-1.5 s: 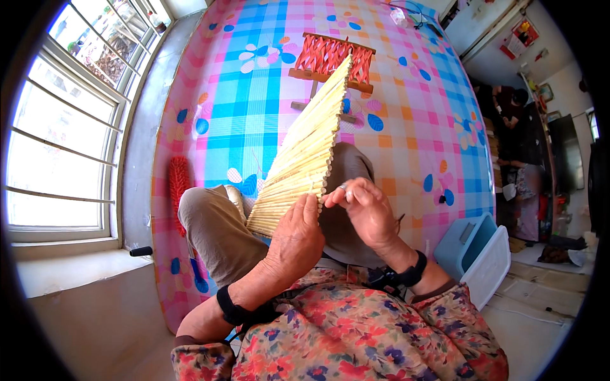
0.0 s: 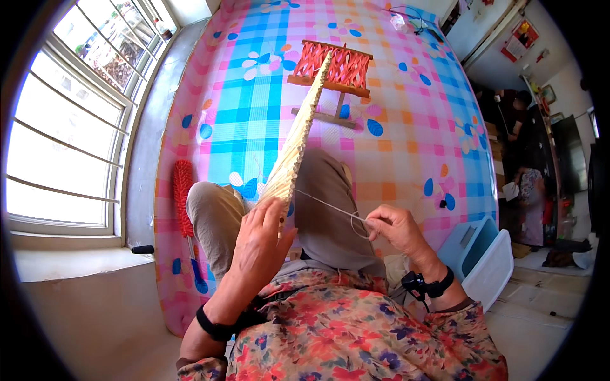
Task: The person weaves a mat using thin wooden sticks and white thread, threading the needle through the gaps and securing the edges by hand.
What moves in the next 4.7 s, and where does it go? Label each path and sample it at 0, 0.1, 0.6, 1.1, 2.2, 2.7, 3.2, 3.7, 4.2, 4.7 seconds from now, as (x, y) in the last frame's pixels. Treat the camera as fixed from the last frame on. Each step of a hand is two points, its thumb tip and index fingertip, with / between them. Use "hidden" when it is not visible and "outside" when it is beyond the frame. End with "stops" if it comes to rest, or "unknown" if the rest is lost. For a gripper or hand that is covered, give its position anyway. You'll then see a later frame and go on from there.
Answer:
woven mat of thin wooden sticks: (294, 152) (289, 158) (286, 166) (286, 166) (286, 166) (286, 166) (286, 166) (286, 166) (286, 166) (283, 161)
needle with white thread: (362, 220) (355, 227) (375, 232) (350, 249) (333, 241) (335, 239) (336, 238) (341, 197) (337, 202) (343, 207)
left hand: (289, 229)/(278, 201) (293, 248)/(294, 227) (318, 264)/(322, 251) (340, 251)/(348, 250) (333, 246)/(337, 251) (334, 244)/(338, 248) (330, 242)/(334, 247) (324, 257)/(326, 258) (299, 264)/(296, 245) (300, 237)/(311, 216)
right hand: (370, 220)/(368, 225) (364, 228)/(365, 230) (383, 234)/(383, 236) (356, 254)/(353, 256) (338, 240)/(340, 238) (340, 240)/(340, 241) (341, 238)/(342, 237) (369, 199)/(365, 197) (358, 183)/(354, 183) (349, 198)/(350, 201)

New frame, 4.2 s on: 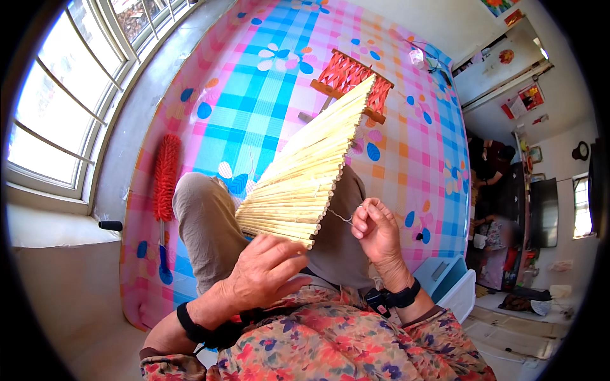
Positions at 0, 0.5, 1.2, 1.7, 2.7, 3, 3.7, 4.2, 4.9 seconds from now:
woven mat of thin wooden sticks: (305, 170) (304, 168) (307, 170) (307, 167) (303, 165) (304, 165) (318, 159) (332, 156) (355, 172)
needle with white thread: (349, 221) (353, 227) (356, 225) (345, 228) (348, 221) (350, 217) (331, 205) (379, 234) (438, 242)
left hand: (303, 279)/(308, 259) (304, 250)/(323, 231) (299, 256)/(318, 230) (302, 250)/(320, 232) (302, 257)/(320, 241) (301, 253)/(319, 235) (290, 244)/(311, 217) (292, 249)/(311, 218) (350, 199)/(349, 198)
right hand: (374, 207)/(369, 206) (362, 220)/(360, 222) (366, 222)/(358, 214) (351, 233)/(350, 229) (380, 216)/(374, 232) (381, 210)/(373, 226) (336, 215)/(340, 203) (387, 237)/(384, 236) (445, 248)/(438, 248)

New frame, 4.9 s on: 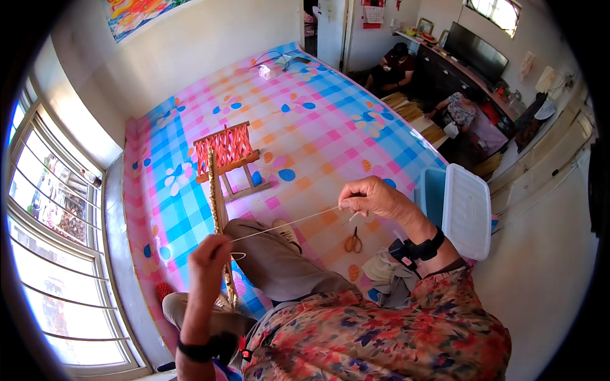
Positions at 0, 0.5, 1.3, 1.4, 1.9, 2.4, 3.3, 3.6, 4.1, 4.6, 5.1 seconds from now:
woven mat of thin wooden sticks: (220, 224) (220, 224) (220, 224) (220, 224) (218, 221) (207, 219) (195, 231) (197, 236) (206, 233) stops
needle with white thread: (329, 210) (350, 207) (383, 186) (391, 179) (450, 128) (404, 124) (176, 259) (178, 262) (179, 269) stops
left hand: (230, 247)/(231, 246) (205, 260)/(205, 261) (193, 252)/(195, 253) (202, 254)/(203, 255) (246, 279)/(217, 253) (222, 277)/(206, 267) (156, 286)/(157, 279) (161, 290)/(162, 283) (165, 297)/(164, 288) (166, 301)/(165, 291) (169, 303)/(167, 292)
right hand: (342, 206)/(341, 210) (364, 201)/(365, 204) (396, 186)/(394, 187) (406, 175)/(404, 177) (468, 128)/(459, 121) (425, 116)/(419, 112) (190, 263)/(182, 256) (192, 264)/(184, 259) (192, 272)/(184, 267) stops

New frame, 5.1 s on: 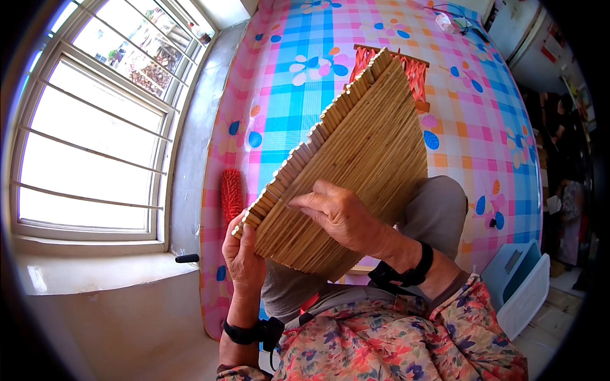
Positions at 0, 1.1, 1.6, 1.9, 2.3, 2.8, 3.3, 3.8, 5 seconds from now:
woven mat of thin wooden sticks: (347, 170) (385, 223) (379, 238) (380, 240) (381, 239) (379, 243) (378, 241) (376, 240) (394, 222)
needle with white thread: (287, 204) (371, 274) hidden hidden hidden hidden hidden hidden hidden
left hand: (245, 228)/(248, 211) (344, 309)/(343, 280) (359, 328)/(371, 305) (354, 329)/(371, 307) (357, 329)/(371, 302) (349, 321)/(366, 304) unknown
right hand: (306, 212)/(296, 204) (384, 284)/(374, 274) (404, 303)/(395, 295) (399, 304)/(394, 294) (407, 310)/(401, 298) (403, 311)/(395, 300) (400, 311)/(392, 299) (394, 307)/(388, 295) (399, 280)/(394, 277)

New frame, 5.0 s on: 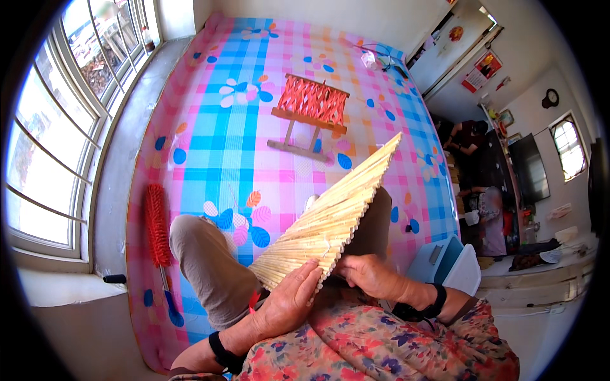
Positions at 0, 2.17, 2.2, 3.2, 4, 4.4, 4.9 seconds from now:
woven mat of thin wooden sticks: (326, 219) (327, 235) (327, 236) (299, 234) (247, 257) (240, 252) (250, 258)
needle with white thread: hidden (343, 263) (343, 264) (272, 231) (249, 268) (244, 272) (187, 202)
left hand: (312, 293)/(317, 269) (326, 297)/(338, 274) (325, 297)/(338, 274) (258, 263)/(268, 244) (250, 293)/(248, 278) (251, 297)/(249, 284) (254, 303)/(251, 292)
right hand: (338, 269)/(332, 270) (344, 265)/(340, 275) (344, 264)/(340, 274) (328, 229)/(324, 220) (248, 270)/(255, 267) (245, 272)/(257, 270) (188, 199)/(201, 207)

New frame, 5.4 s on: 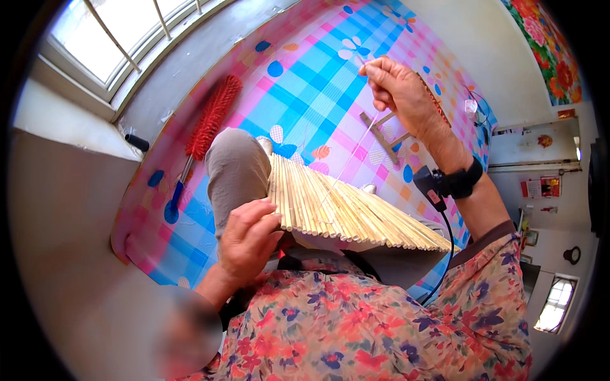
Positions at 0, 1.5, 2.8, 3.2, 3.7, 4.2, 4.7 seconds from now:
woven mat of thin wooden sticks: (338, 210) (335, 207) (336, 207) (341, 206) (361, 209) (378, 201) (387, 191)
needle with white thread: (363, 65) (351, 96) (355, 24) (358, 28) (528, 132) (449, 208) (445, 225)
left hand: (278, 233)/(280, 216) (294, 243)/(301, 239) (305, 236)/(310, 226) (306, 238)/(310, 227) (273, 209)/(278, 201) (288, 185)/(291, 178) (291, 215)/(306, 204)
right hand: (364, 73)/(356, 77) (354, 92)/(355, 94) (353, 17)/(351, 21) (359, 24)/(356, 28) (530, 133)/(523, 129) (458, 206)/(453, 203) (448, 231)/(446, 228)

